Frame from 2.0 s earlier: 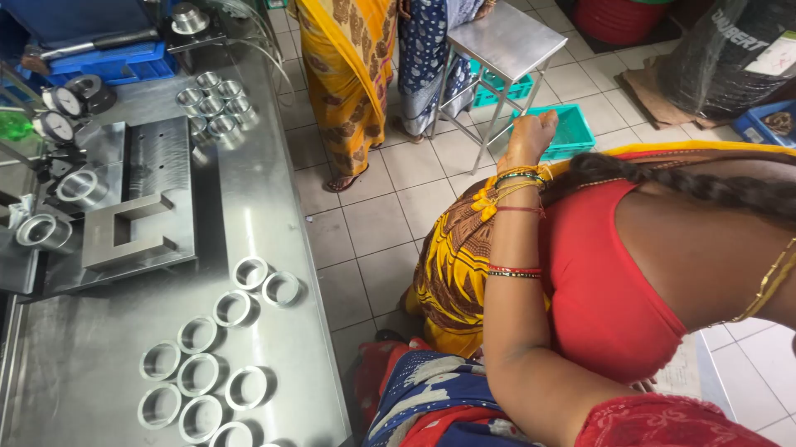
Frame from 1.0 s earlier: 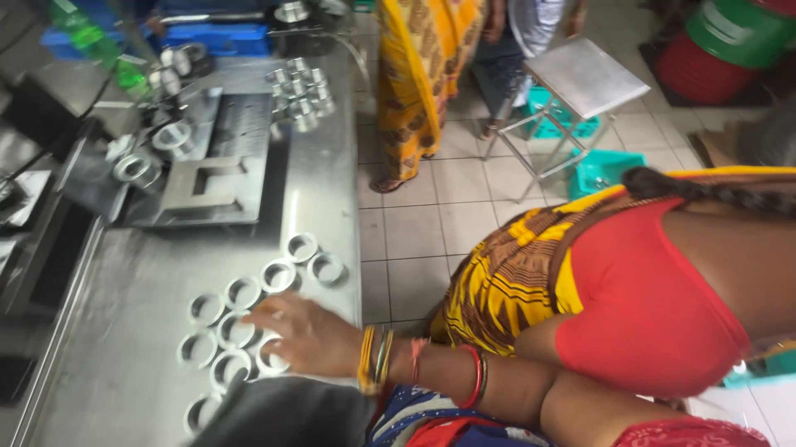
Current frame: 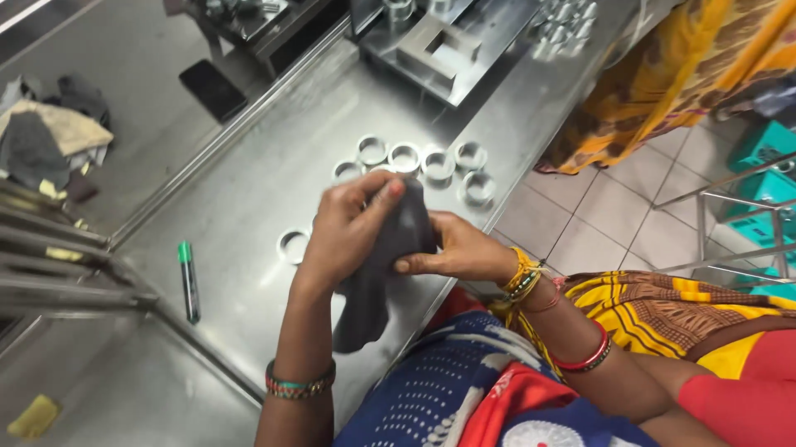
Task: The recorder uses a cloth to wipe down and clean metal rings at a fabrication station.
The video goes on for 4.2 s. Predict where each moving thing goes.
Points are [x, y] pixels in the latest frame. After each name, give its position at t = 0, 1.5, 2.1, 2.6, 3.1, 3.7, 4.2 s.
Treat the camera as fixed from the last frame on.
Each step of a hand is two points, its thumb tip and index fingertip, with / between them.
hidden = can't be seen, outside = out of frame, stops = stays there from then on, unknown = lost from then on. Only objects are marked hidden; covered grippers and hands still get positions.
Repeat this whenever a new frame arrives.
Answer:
dark grey cloth: [386, 261] [471, 223] [409, 264] [407, 318] [414, 308] [413, 260] [416, 297]
shiny metal ring: hidden [392, 256] [402, 243] [364, 259] [361, 261] [329, 246] [369, 274]
shiny metal ring: [294, 246] [294, 246] [294, 246] [294, 246] [294, 246] [294, 246] [312, 232]
left hand: [397, 182]/[404, 181] [384, 284]/[383, 274] [406, 277]/[401, 272] [403, 292]/[395, 272] [400, 295]/[392, 272] [382, 255]/[360, 213] [322, 269]/[309, 235]
right hand: [402, 268]/[389, 218] [453, 203]/[451, 168] [398, 254]/[385, 229] [398, 265]/[372, 241] [395, 259]/[383, 256] [397, 260]/[392, 229] [408, 292]/[398, 277]

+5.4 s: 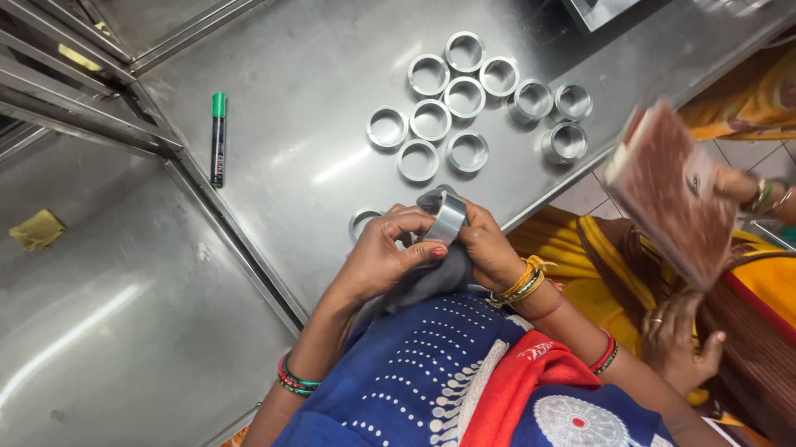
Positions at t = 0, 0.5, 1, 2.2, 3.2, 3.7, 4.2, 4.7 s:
dark grey cloth: [433, 271] [465, 236] [467, 231] [538, 219] [475, 198] [425, 156] [559, 293] [502, 213]
shiny metal ring: [366, 226] [366, 226] [366, 226] [366, 226] [352, 237] [347, 241] [377, 257] [377, 257]
shiny metal ring: [444, 219] [432, 195] [442, 203] [536, 165] [429, 145] [370, 31] outside outside
shiny metal ring: [418, 160] [418, 160] [418, 160] [418, 160] [418, 160] [418, 160] [450, 188] [703, 296]
left hand: [445, 253]/[444, 238] [430, 208]/[430, 160] [398, 197]/[420, 163] [509, 169]/[513, 130] [432, 198]/[417, 167] [403, 243]/[408, 219] [441, 220]/[451, 201] [488, 257]/[484, 244]
right hand: [449, 224]/[434, 196] [450, 226]/[460, 178] [456, 225]/[460, 193] [539, 192]/[564, 157] [443, 170]/[447, 139] [391, 62]/[387, 36] [526, 259]/[513, 247] [496, 239]/[494, 215]

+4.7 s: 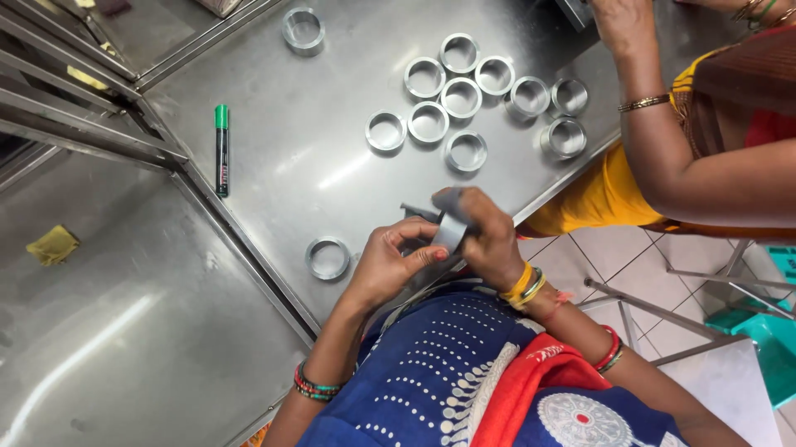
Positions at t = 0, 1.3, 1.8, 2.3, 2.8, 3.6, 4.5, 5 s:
dark grey cloth: [450, 211] [472, 241] [450, 245] [428, 250] [431, 254] [467, 244] [429, 256] [452, 254]
shiny metal ring: [449, 232] [432, 199] [415, 209] [387, 246] hidden hidden [385, 247] [371, 252]
shiny metal ring: [386, 132] [386, 132] [386, 132] [377, 156] [431, 223] [416, 204] [401, 192] [321, 226]
left hand: [444, 256]/[440, 244] [435, 210]/[435, 146] [413, 214]/[419, 172] [383, 178]/[388, 166] [434, 253]/[436, 232] [421, 204]/[423, 165] [386, 238]/[378, 190] [364, 238]/[367, 201]
right hand: [450, 238]/[441, 214] [468, 219]/[476, 176] [440, 225]/[441, 190] [421, 249]/[419, 235] [435, 216]/[427, 188] [454, 227]/[462, 184] [418, 218]/[408, 195] [448, 240]/[444, 222]

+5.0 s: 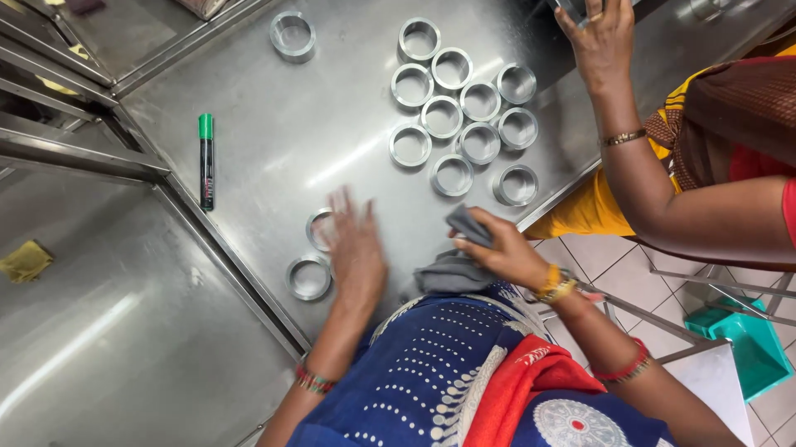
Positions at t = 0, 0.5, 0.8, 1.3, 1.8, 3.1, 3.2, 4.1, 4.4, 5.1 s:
dark grey cloth: [458, 258] [486, 234] [471, 216] [456, 282] [492, 252] [438, 220] [462, 200] [501, 221] [489, 244] [438, 270]
shiny metal ring: [326, 230] [342, 222] stops
shiny metal ring: [451, 175] [459, 199] [506, 221] [487, 228] [472, 200] [377, 204] stops
shiny metal ring: [410, 145] [410, 145] [410, 145] [410, 145] [410, 145] [429, 217] [459, 224] [463, 201] [466, 188] [406, 256]
shiny metal ring: [440, 117] [440, 117] [440, 117] [440, 117] [440, 117] [440, 117] [440, 117] [440, 117] [440, 117] [400, 160]
left hand: [367, 241]/[370, 203] [440, 224]/[441, 211] [468, 260]/[468, 245] [474, 270]/[470, 248] [456, 219]/[459, 165] [441, 230]/[444, 218] [451, 246]/[455, 228] [453, 220]/[454, 188] [467, 211]/[467, 159] [391, 185]/[404, 164]
right hand: [453, 244]/[450, 226] [492, 225]/[493, 200] [458, 228]/[455, 202] [464, 232]/[452, 221] [483, 237]/[492, 198] [457, 224]/[441, 204] [458, 220]/[448, 195] [484, 229]/[499, 185] [478, 226]/[490, 181] [421, 234]/[399, 224]

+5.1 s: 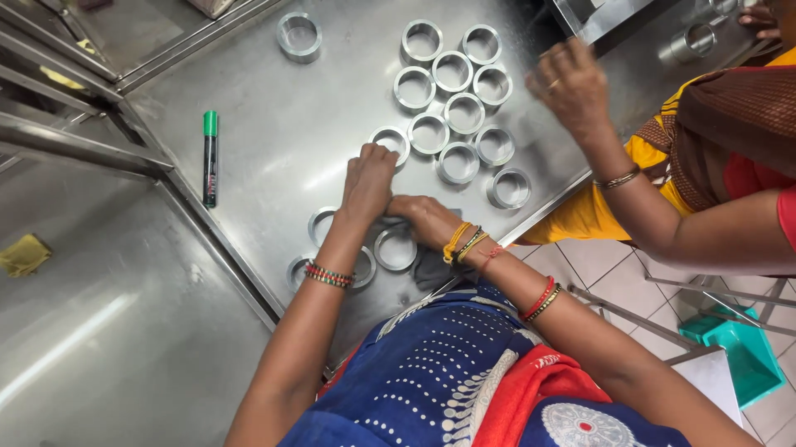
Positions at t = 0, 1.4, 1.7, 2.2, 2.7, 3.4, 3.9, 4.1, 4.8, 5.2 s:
dark grey cloth: [429, 261] [503, 203] [480, 243] [447, 259] [449, 226] [447, 262] [472, 240] [447, 239] [431, 253] [427, 237]
shiny metal ring: [301, 273] [301, 273] [301, 273] [301, 273] [301, 273] [301, 273] [301, 273] [301, 273] [286, 253] [263, 241]
shiny metal ring: [357, 266] [357, 266] [357, 266] [357, 266] [357, 266] [357, 266] [357, 266] [357, 266] [320, 285] [296, 283]
shiny metal ring: [396, 247] [372, 230] stops
shiny metal ring: [388, 148] [466, 204] [465, 186] [436, 221] [424, 238] [424, 238] [424, 238] [424, 238] [424, 238] [402, 225]
shiny metal ring: [458, 163] [458, 163] [458, 163] [445, 152] [453, 197] [472, 210] [443, 196] [414, 190] [400, 198] [402, 181]
left hand: [380, 174]/[393, 152] [455, 232]/[448, 204] [456, 204]/[462, 158] [423, 180]/[442, 152] [445, 218]/[445, 204] [464, 246]/[458, 226] [440, 204]/[447, 166] [390, 208]/[400, 170] [318, 265]/[312, 249] [281, 273]/[282, 244]
right hand: [411, 225]/[388, 214] [485, 218]/[486, 181] [477, 222]/[487, 183] [450, 246]/[439, 231] [467, 216]/[451, 186] [455, 219]/[442, 194] [456, 228]/[460, 186] [435, 213]/[438, 173] [424, 218]/[393, 194] [411, 207]/[383, 195]

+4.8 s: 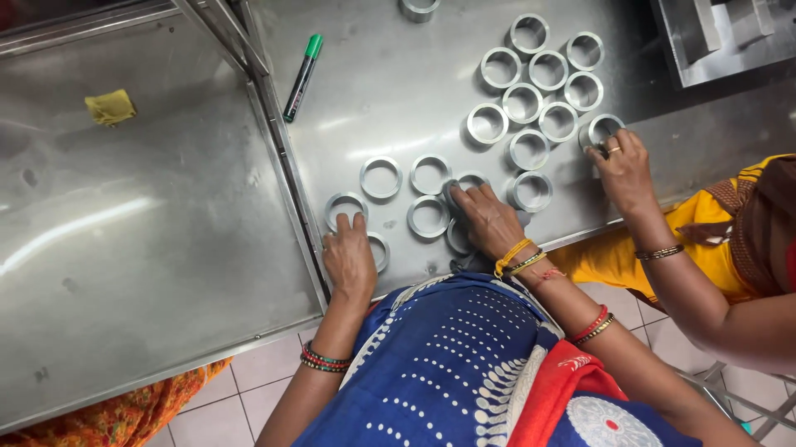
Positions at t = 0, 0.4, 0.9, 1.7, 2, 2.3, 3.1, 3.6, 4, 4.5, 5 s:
dark grey cloth: [473, 255] [473, 239] [483, 221] [464, 233] [387, 212] [286, 205] [547, 278] [548, 217] [543, 217] [570, 200] [554, 228]
shiny metal ring: [346, 212] [329, 194] [165, 213] [128, 226] stops
shiny metal ring: [371, 252] [352, 241] [200, 246] [118, 278] stops
shiny metal ring: [381, 178] [381, 178] [381, 178] [366, 190] [248, 240] [174, 285] [173, 259] stops
shiny metal ring: [430, 174] [430, 181] [431, 186] [410, 183] [278, 189] [168, 229] [186, 214] stops
shiny metal ring: [428, 216] [428, 216] [428, 216] [393, 229] [300, 265] [234, 298] [213, 275] stops
shiny metal ring: [463, 236] [451, 220] [453, 224] [438, 217] [324, 213] [223, 246] [231, 233] stops
shiny metal ring: [470, 190] [475, 174] [478, 179] [456, 175] [328, 160] [210, 189] [223, 188] stops
shiny metal ring: [531, 191] [531, 191] [531, 191] [531, 191] [531, 191] [531, 191] [531, 191] [473, 207] [523, 218] [537, 207] [535, 175]
left hand: [359, 237]/[357, 221] [326, 234]/[334, 207] [188, 243]/[182, 222] [374, 218]/[374, 203] [282, 270]/[273, 244] [221, 298]/[207, 284] [499, 207]/[526, 185] [490, 215]/[489, 204] [547, 240]/[546, 224] [556, 235]/[546, 218] [541, 184]/[545, 129]
right hand: [474, 219]/[453, 188] [464, 205]/[441, 187] [463, 211]/[440, 194] [446, 208]/[424, 178] [323, 200]/[304, 189] [216, 231]/[194, 222] [564, 253]/[539, 255] [533, 214]/[526, 186] [537, 211]/[535, 179] [569, 201]/[562, 169] [557, 203]/[575, 158]

